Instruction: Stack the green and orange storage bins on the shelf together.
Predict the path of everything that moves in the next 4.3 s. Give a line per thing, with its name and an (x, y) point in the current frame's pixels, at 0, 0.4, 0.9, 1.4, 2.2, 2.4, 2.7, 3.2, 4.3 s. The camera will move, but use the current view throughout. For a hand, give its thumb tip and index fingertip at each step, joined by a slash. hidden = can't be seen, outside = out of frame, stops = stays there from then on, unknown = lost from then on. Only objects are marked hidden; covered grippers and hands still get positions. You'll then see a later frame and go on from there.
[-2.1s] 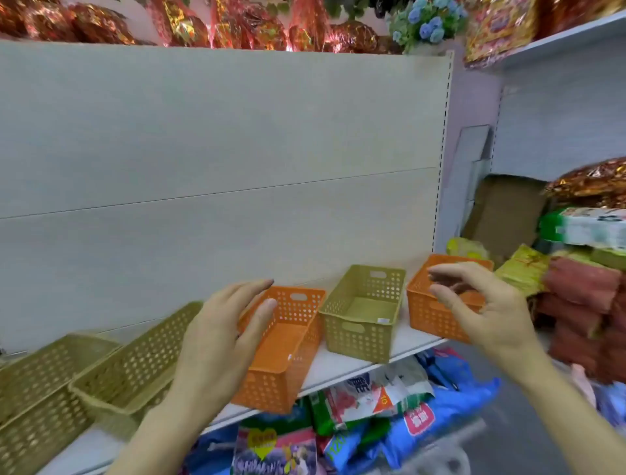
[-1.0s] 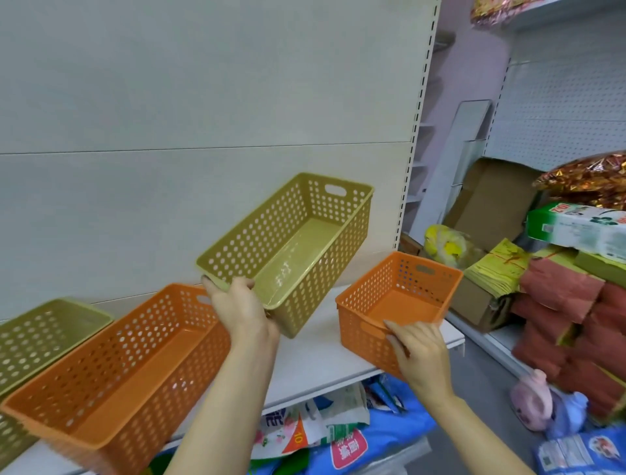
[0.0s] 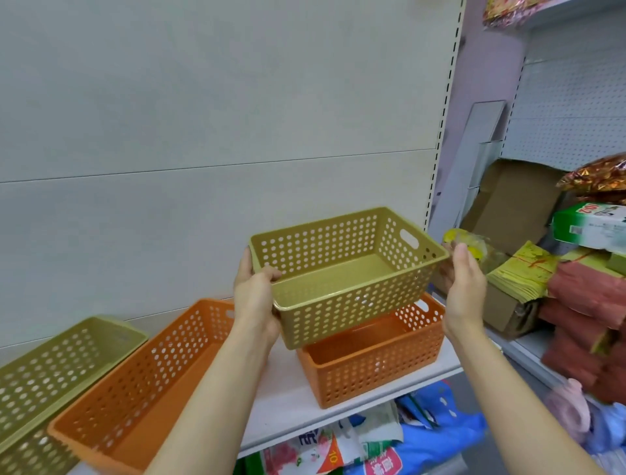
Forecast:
green perforated plastic bin: (347, 274) (373, 301) (364, 303) (360, 304) (362, 318) stops
orange perforated plastic bin: (152, 387) (152, 387) (152, 387) (152, 387) (171, 381) (136, 369) (30, 402) outside (194, 261)
green perforated plastic bin: (57, 377) (57, 377) (57, 377) (57, 377) (57, 377) (57, 377) (57, 377) (57, 377) (51, 365)
left hand: (279, 279)/(266, 241) (336, 316)/(319, 285) (316, 324)/(292, 303) (272, 336)/(231, 320) outside/(4, 466) outside outside outside outside
right hand: (461, 244)/(453, 238) (445, 276)/(441, 272) (429, 300)/(427, 289) (424, 298)/(423, 291) (407, 306)/(415, 285) (332, 323)/(341, 286) (202, 323)/(214, 286) (81, 351)/(91, 308) (312, 275)/(322, 239)

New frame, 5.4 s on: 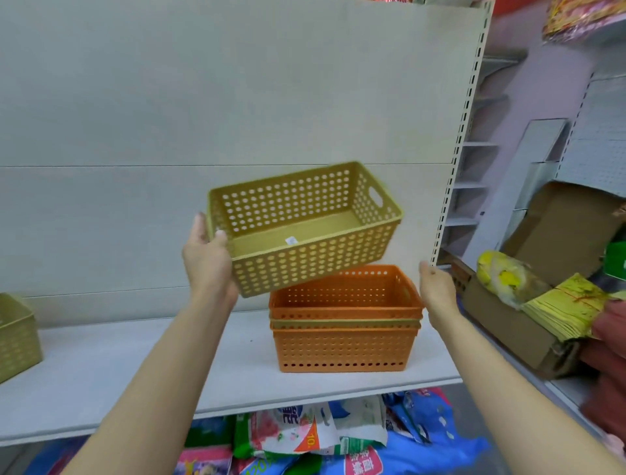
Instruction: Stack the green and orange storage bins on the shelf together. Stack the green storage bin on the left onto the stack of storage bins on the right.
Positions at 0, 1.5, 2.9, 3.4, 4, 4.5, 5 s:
green perforated plastic bin: (301, 228) (337, 281) hidden hidden hidden hidden hidden
green perforated plastic bin: (17, 335) (17, 335) (17, 335) (17, 335) (15, 371) (13, 381) outside
left hand: (224, 236)/(204, 216) (300, 287)/(286, 280) outside outside outside outside outside
right hand: (424, 261)/(412, 277) (408, 276)/(406, 271) outside outside outside outside/(21, 286) (18, 327)/(19, 309)

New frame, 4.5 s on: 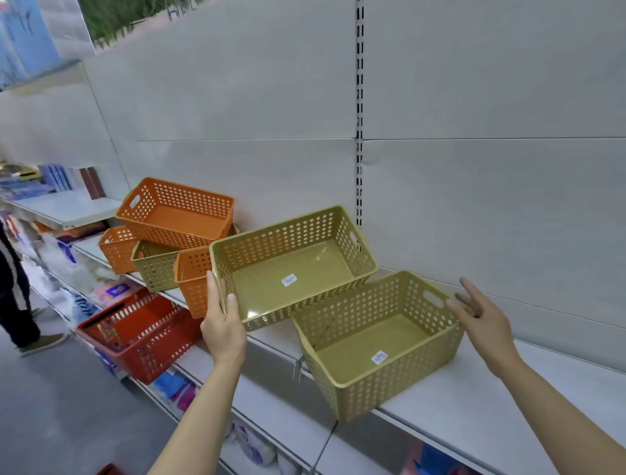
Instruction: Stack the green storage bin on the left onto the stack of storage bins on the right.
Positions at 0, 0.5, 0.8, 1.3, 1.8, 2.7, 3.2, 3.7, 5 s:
green perforated plastic bin: (379, 343) (362, 348) (424, 353) outside outside outside outside stops
green perforated plastic bin: (291, 266) (277, 264) (303, 271) (487, 253) outside hidden hidden hidden hidden
left hand: (227, 293)/(207, 269) (209, 320)/(174, 295) (228, 336)/(188, 304) (364, 361)/(309, 305) outside outside outside unknown
right hand: (446, 300)/(459, 277) (470, 327)/(463, 304) (607, 388)/(603, 353) unknown

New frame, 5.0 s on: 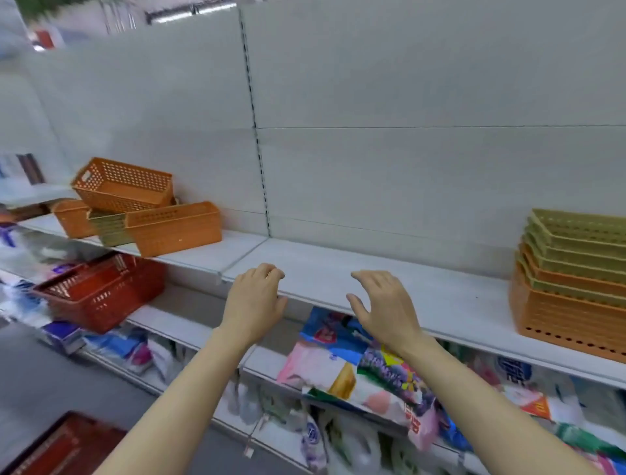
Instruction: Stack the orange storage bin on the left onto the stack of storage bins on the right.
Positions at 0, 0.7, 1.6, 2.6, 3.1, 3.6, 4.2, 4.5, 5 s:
orange perforated plastic bin: (176, 229) (176, 229) (176, 229) (174, 232) (180, 234) (197, 246) (242, 260) (275, 283) (406, 249)
orange perforated plastic bin: (123, 186) (123, 186) (123, 186) (110, 167) (111, 165) (146, 183) (204, 177) (246, 180) (328, 122)
left hand: (282, 303)/(277, 282) (161, 269)/(156, 258) (83, 192)/(78, 189) (60, 166)/(58, 161) (56, 171)/(45, 158) (85, 192)/(72, 178) (138, 193)/(126, 178) (169, 194)/(160, 177) (245, 146)/(230, 123)
right hand: (350, 295)/(355, 279) (228, 254)/(231, 244) (168, 210)/(177, 207) (200, 202)/(212, 200) (219, 216)/(221, 205) (243, 228)/(248, 218) (303, 256)/(312, 242) (352, 294)/(362, 272) (537, 287)/(562, 255)

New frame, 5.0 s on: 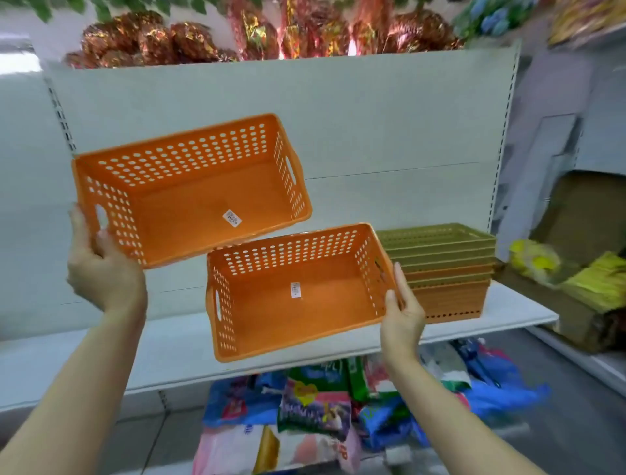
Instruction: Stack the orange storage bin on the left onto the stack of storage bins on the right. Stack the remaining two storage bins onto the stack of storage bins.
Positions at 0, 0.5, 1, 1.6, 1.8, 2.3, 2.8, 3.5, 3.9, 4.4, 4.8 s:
orange perforated plastic bin: (298, 291) (402, 215) (420, 209) (422, 235) (425, 244) stops
orange perforated plastic bin: (194, 191) (290, 134) (334, 116) (404, 161) (421, 190) (421, 224) (420, 231) (422, 221) stops
left hand: (96, 229)/(66, 205) (241, 166)/(217, 149) (291, 142)/(271, 125) (352, 157)/(342, 143) (366, 175)/(358, 164) (393, 210)/(387, 208) (397, 229)/(379, 227) (276, 349)/(263, 325) (106, 449)/(90, 422) outside outside
right hand: (392, 290)/(397, 263) (490, 208)/(493, 190) (493, 195)/(484, 183) (488, 211)/(479, 211) (510, 174)/(487, 177) (492, 192)/(480, 198) (487, 214)/(496, 210) (326, 315)/(323, 302) (189, 377)/(185, 365) outside outside

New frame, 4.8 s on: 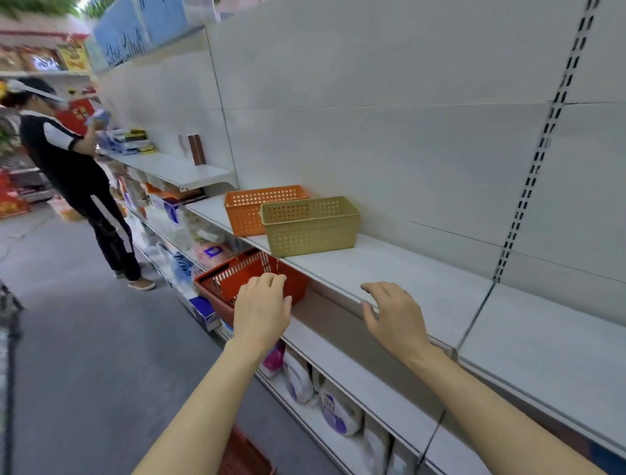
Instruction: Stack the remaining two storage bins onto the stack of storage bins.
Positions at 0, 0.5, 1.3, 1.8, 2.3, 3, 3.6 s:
green perforated plastic bin: (310, 225) (308, 225) hidden hidden (211, 186) (320, 162) (552, 219)
orange perforated plastic bin: (252, 209) (252, 209) (252, 209) (268, 207) (262, 209) (311, 244) (465, 359)
left hand: (284, 304)/(280, 286) (266, 209)/(257, 211) unknown
right hand: (366, 300)/(365, 292) (345, 259)/(348, 254) (299, 203)/(302, 202) (299, 194)/(304, 193) (314, 212)/(316, 199) (406, 260)/(416, 242) outside

